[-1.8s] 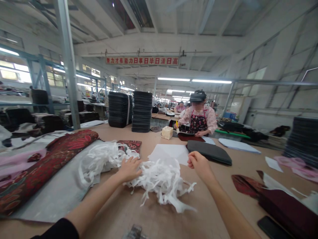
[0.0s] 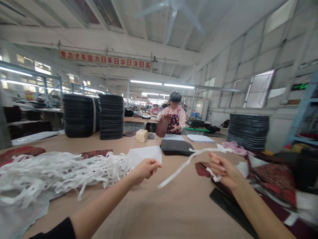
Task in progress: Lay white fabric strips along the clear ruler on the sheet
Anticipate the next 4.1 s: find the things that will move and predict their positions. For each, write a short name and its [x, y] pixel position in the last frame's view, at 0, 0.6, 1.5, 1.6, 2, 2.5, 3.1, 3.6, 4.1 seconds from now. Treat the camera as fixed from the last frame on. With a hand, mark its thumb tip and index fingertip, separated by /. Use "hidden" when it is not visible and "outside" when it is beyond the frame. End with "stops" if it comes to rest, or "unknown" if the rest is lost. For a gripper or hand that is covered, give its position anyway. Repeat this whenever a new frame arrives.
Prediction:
white fabric strip: [211, 150] [190, 166] [203, 182] [204, 185] [218, 194] [215, 187] [216, 226] [180, 213] outside
white fabric strip: [175, 174] [183, 200] [148, 210] [143, 211] stops
right hand: [209, 156]/[209, 157] [204, 172]/[201, 174] [226, 161]/[225, 162] [227, 160]/[227, 162] [227, 160]/[230, 162] [230, 162]/[229, 159] [224, 163]/[219, 162] [185, 215]/[183, 228] outside

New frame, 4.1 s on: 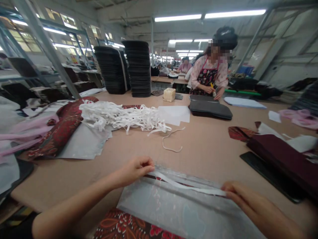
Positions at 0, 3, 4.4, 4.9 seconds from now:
white fabric strip: [188, 187] [178, 184] [184, 183] [182, 185]
left hand: [153, 168]/[151, 173] [136, 185]/[150, 180] unknown
right hand: [226, 193]/[224, 198] [215, 194]/[214, 195] [247, 202]/[242, 199] [235, 209]/[226, 204]

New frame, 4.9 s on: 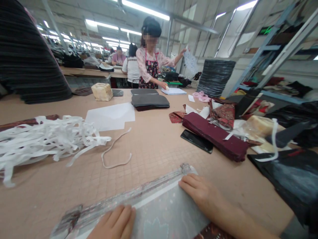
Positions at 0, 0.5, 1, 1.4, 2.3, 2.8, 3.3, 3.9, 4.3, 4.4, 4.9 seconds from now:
white fabric strip: [139, 204] [148, 198] [177, 179] hidden hidden hidden hidden hidden hidden hidden hidden
gray-backed patterned fabric sheet: [157, 219] [160, 209] [168, 206] [170, 208] [152, 219] [163, 197] [127, 237] [125, 238] [128, 235] [129, 235] [135, 224]
right hand: [187, 190]/[180, 190] [200, 181]/[198, 185] [191, 178]/[183, 171] [191, 178]/[188, 181] [195, 183]/[186, 185] outside [83, 237]/outside outside outside outside [66, 235]/outside

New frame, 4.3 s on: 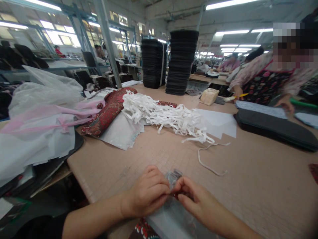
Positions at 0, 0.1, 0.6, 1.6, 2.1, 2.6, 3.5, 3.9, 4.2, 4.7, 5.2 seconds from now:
gray-backed patterned fabric sheet: [181, 224] [182, 225] [185, 223] outside outside outside outside outside outside outside outside
left hand: [166, 192]/[170, 195] [166, 189]/[170, 189] [168, 188]/[167, 189] [165, 192]/[175, 193] outside outside [226, 229]/[231, 235] unknown
right hand: [181, 197]/[176, 195] [184, 195]/[175, 189] [174, 182]/[173, 189] outside/[209, 223] outside outside outside outside outside outside outside

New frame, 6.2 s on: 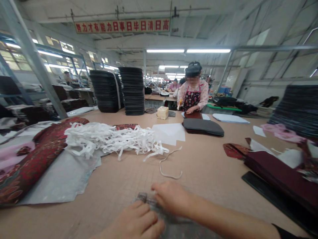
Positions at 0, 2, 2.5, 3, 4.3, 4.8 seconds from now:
white fabric strip: [160, 164] [190, 233] [193, 232] [192, 230] [189, 226] [185, 228]
left hand: [156, 236]/[162, 233] [132, 218]/[136, 219] [131, 219]/[135, 219] outside/[149, 222] unknown

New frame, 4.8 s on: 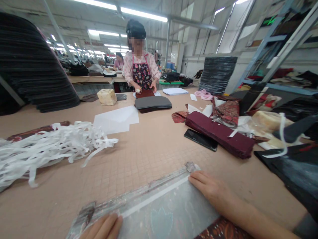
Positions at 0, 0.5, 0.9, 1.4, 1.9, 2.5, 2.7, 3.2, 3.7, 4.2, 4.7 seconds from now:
white fabric strip: [147, 201] [152, 197] [186, 181] hidden hidden hidden hidden hidden hidden hidden hidden
right hand: [197, 184]/[189, 186] [206, 181]/[205, 187] [203, 183]/[198, 183] [198, 180]/[190, 177] [204, 179]/[191, 178] [109, 224]/[105, 233] [105, 221]/[101, 228] [93, 226]/outside [86, 226]/[83, 237] [84, 217]/[78, 225] [158, 211]/[146, 208]

